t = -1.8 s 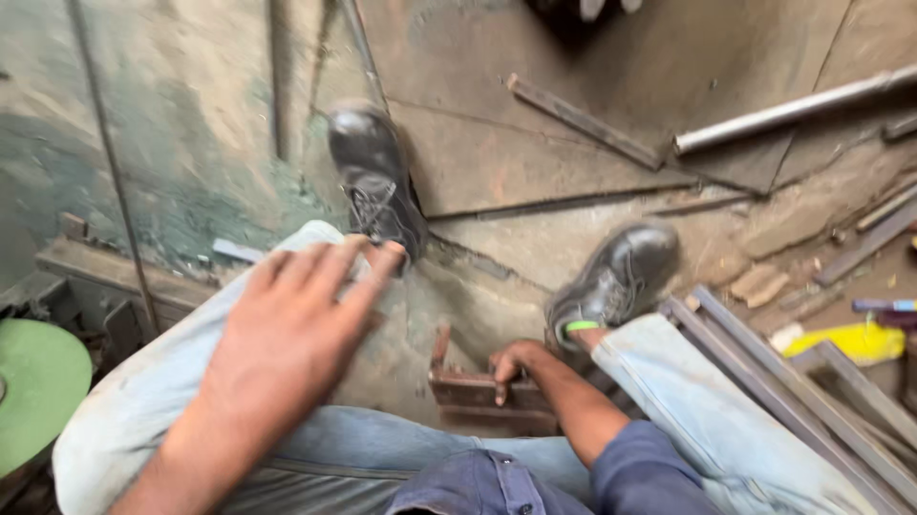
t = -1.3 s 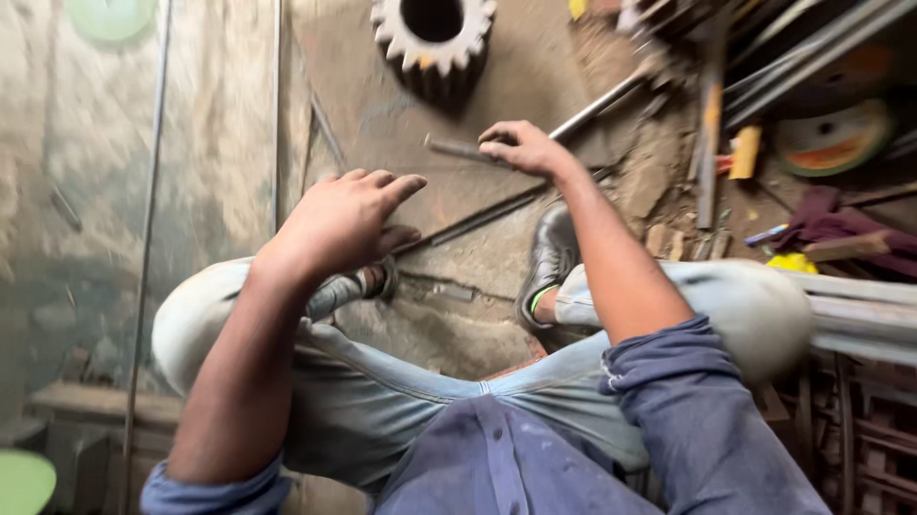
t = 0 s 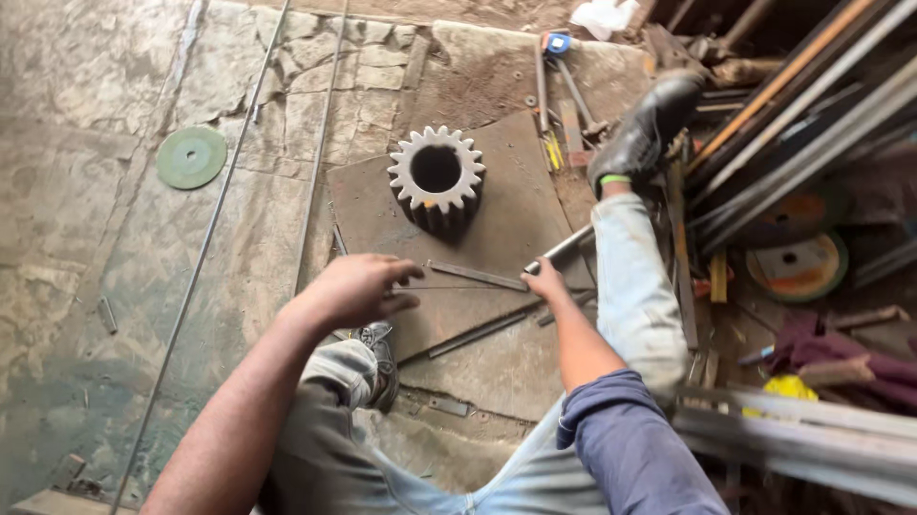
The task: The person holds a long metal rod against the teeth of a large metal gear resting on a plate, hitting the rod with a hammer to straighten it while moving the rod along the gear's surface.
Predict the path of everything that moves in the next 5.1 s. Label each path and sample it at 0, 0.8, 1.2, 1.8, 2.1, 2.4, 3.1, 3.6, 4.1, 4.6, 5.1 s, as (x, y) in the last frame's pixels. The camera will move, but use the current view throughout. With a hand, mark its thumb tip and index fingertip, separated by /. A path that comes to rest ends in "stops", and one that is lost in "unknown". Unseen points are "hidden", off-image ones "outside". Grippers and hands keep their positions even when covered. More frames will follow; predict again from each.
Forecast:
long thin square metal rod: (321, 150) (321, 150) (321, 150) (321, 150) (321, 150) (321, 150) (318, 138) (324, 133) (337, 103) (344, 123) (420, 111)
hammer with steel handle: (563, 248) (556, 273) (581, 290) (570, 297) (562, 296) (560, 292) (566, 256) (567, 265) (565, 269) (568, 271) (573, 267)
left hand: (415, 303)/(417, 275) (403, 245)/(396, 222) (460, 243)/(457, 224) outside (705, 458)/(700, 430) (380, 235)/(370, 220) (307, 326)/(286, 322) (290, 313)/(287, 312) (349, 287)/(348, 281) (347, 278)/(353, 291) (394, 275)/(394, 286)
right hand: (514, 271)/(535, 249) (513, 290)/(520, 291) (542, 283)/(543, 291) (540, 304)/(556, 301) (540, 307)/(555, 303) (547, 301)/(559, 301) (591, 252)/(593, 254) (597, 269)/(595, 271) (590, 273)/(591, 271) stops

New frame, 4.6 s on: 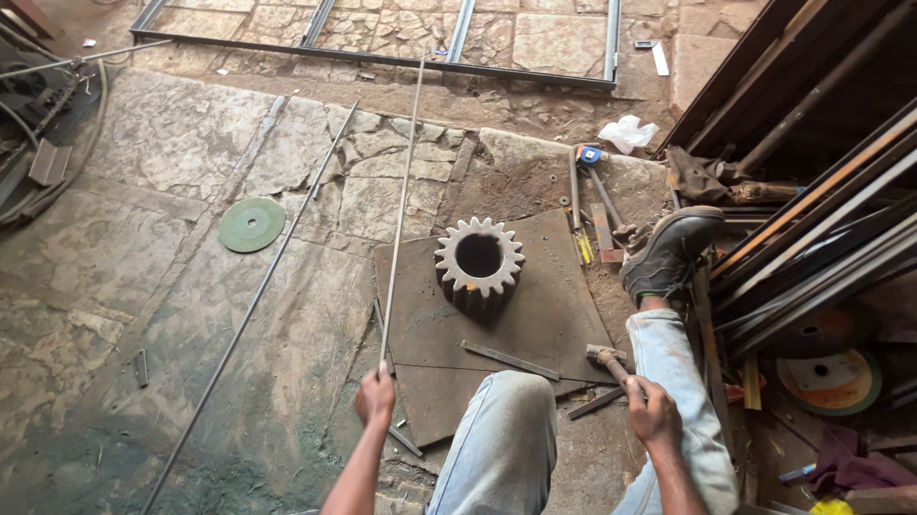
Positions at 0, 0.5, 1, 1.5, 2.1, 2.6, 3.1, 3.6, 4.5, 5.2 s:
long thin square metal rod: (403, 212) (475, 207) (480, 222) (479, 219) (481, 222) (485, 224) (480, 229) (545, 200) (584, 161) (516, 209)
left hand: (383, 360)/(386, 374) (432, 361)/(429, 373) (428, 356)/(426, 360) (437, 360)/(435, 364) (429, 346)/(427, 351) (422, 344)/(421, 346) (402, 371)/(408, 380) (532, 296)/(539, 311) (603, 222)/(631, 240) (476, 362)/(467, 361)

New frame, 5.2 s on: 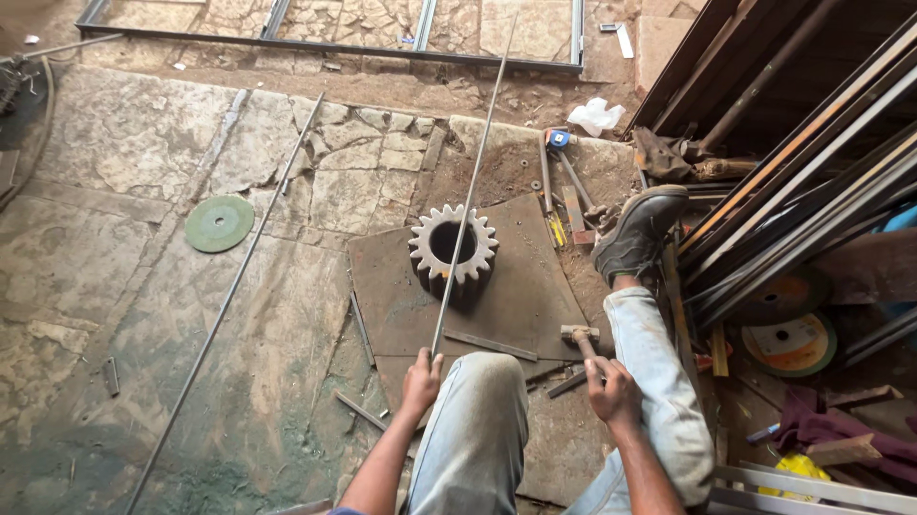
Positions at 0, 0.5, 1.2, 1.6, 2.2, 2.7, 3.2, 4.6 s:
long thin square metal rod: (471, 193) (464, 207) (461, 197) (467, 192) (468, 187) (473, 176) (469, 192) (520, 140)
hammer with steel handle: (589, 352) (586, 351) (585, 347) (587, 348) (588, 350) (587, 350) (585, 346) (571, 333)
left hand: (441, 350)/(432, 349) (421, 352)/(418, 351) (421, 345)/(419, 339) (418, 337)/(413, 327) (422, 328)/(415, 330) (433, 308)/(427, 311) (428, 317)/(431, 326) (534, 214)/(539, 230)
right hand: (591, 360)/(589, 359) (595, 361)/(593, 359) (594, 359)/(592, 357) (594, 359)/(591, 357) (593, 356)/(590, 356) (592, 354)/(588, 353) (586, 349)/(584, 347) (565, 326)/(561, 316)

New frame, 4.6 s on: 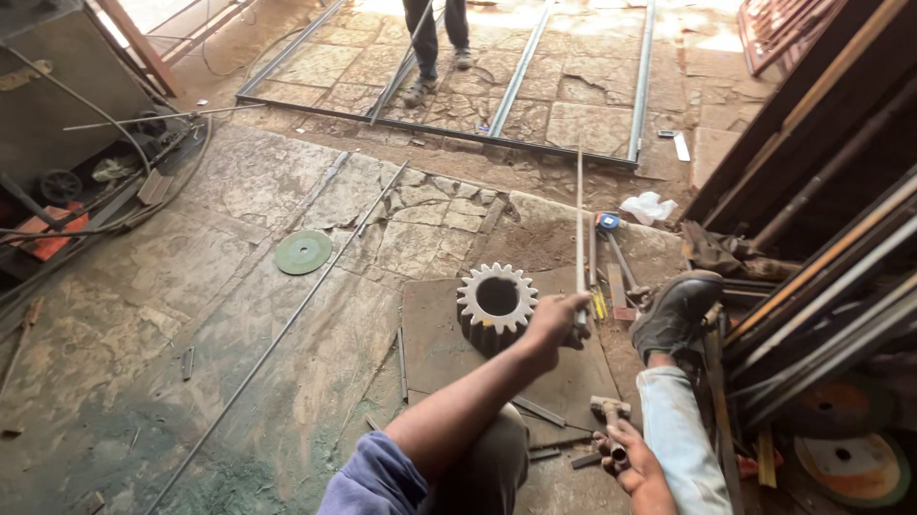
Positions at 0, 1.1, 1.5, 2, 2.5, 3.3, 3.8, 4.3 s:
hammer with steel handle: (613, 428) (585, 416) (582, 414) (583, 416) (580, 420) stops
left hand: (586, 295)/(589, 311) (584, 295)/(596, 311) (580, 295)/(604, 300) (595, 296)/(607, 302) (587, 295)/(610, 298) (583, 291)/(616, 292) (583, 293)/(607, 294) (582, 289)/(608, 290)
right hand: (607, 419)/(604, 408) (580, 422)/(580, 427) (582, 422)/(575, 426) (583, 421)/(575, 431) (580, 423)/(572, 434) (578, 434)/(570, 437) stops

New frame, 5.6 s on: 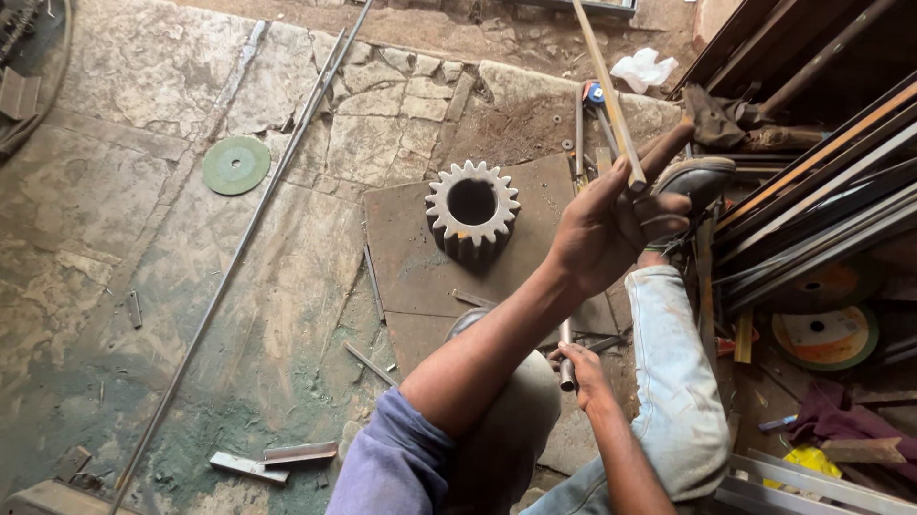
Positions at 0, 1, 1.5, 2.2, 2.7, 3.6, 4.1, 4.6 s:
long thin square metal rod: (602, 79) (521, 162) (489, 183) (495, 155) (505, 138) (490, 178) (489, 156) (488, 156)
hammer with steel handle: (566, 343) (563, 320) (568, 324) (557, 320) (558, 344) (553, 353) (551, 328) (548, 326)
left hand: (615, 164)/(661, 147) (493, 227)/(518, 221) (454, 300)/(448, 301) (444, 302)/(437, 301) (446, 297)/(438, 298) (429, 346)/(421, 335) (450, 313)/(438, 300) (449, 299)/(432, 280)
right hand: (562, 343)/(556, 351) (556, 353)/(556, 346) (549, 336)/(552, 352) (543, 349)/(543, 355) (533, 367)/(562, 341) (543, 360)/(559, 332) (538, 360)/(547, 342) (534, 361)/(541, 343)

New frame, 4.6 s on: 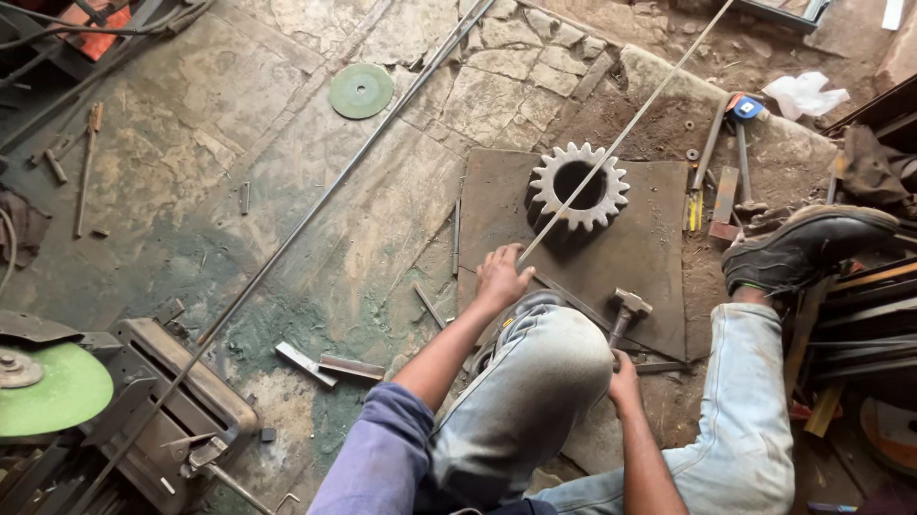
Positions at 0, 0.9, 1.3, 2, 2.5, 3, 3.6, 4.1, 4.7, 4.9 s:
long thin square metal rod: (625, 133) (632, 119) (627, 136) (760, 120) (668, 160) (588, 199) (582, 208) (596, 189) (739, 165) (742, 165)
hammer with steel handle: (620, 326) (620, 326) (623, 332) (628, 337) (632, 332) (643, 311) (615, 228) (608, 256) (608, 242) (608, 244)
left hand: (532, 267)/(520, 244) (523, 264)/(515, 261) (530, 262)/(526, 268) (754, 126)/(786, 148) (657, 190)/(656, 211) (501, 296)/(498, 301) (491, 313)/(487, 321) (527, 294)/(525, 304) (726, 168)/(755, 193) (730, 160)/(758, 185)
right hand: (594, 355)/(607, 341) (594, 359)/(606, 343) (604, 357)/(605, 349) (595, 368)/(604, 363) (608, 366)/(642, 351) (627, 348)/(621, 358) (611, 270)/(620, 268) (607, 300)/(612, 307) (603, 304)/(617, 294) (606, 306)/(614, 298)

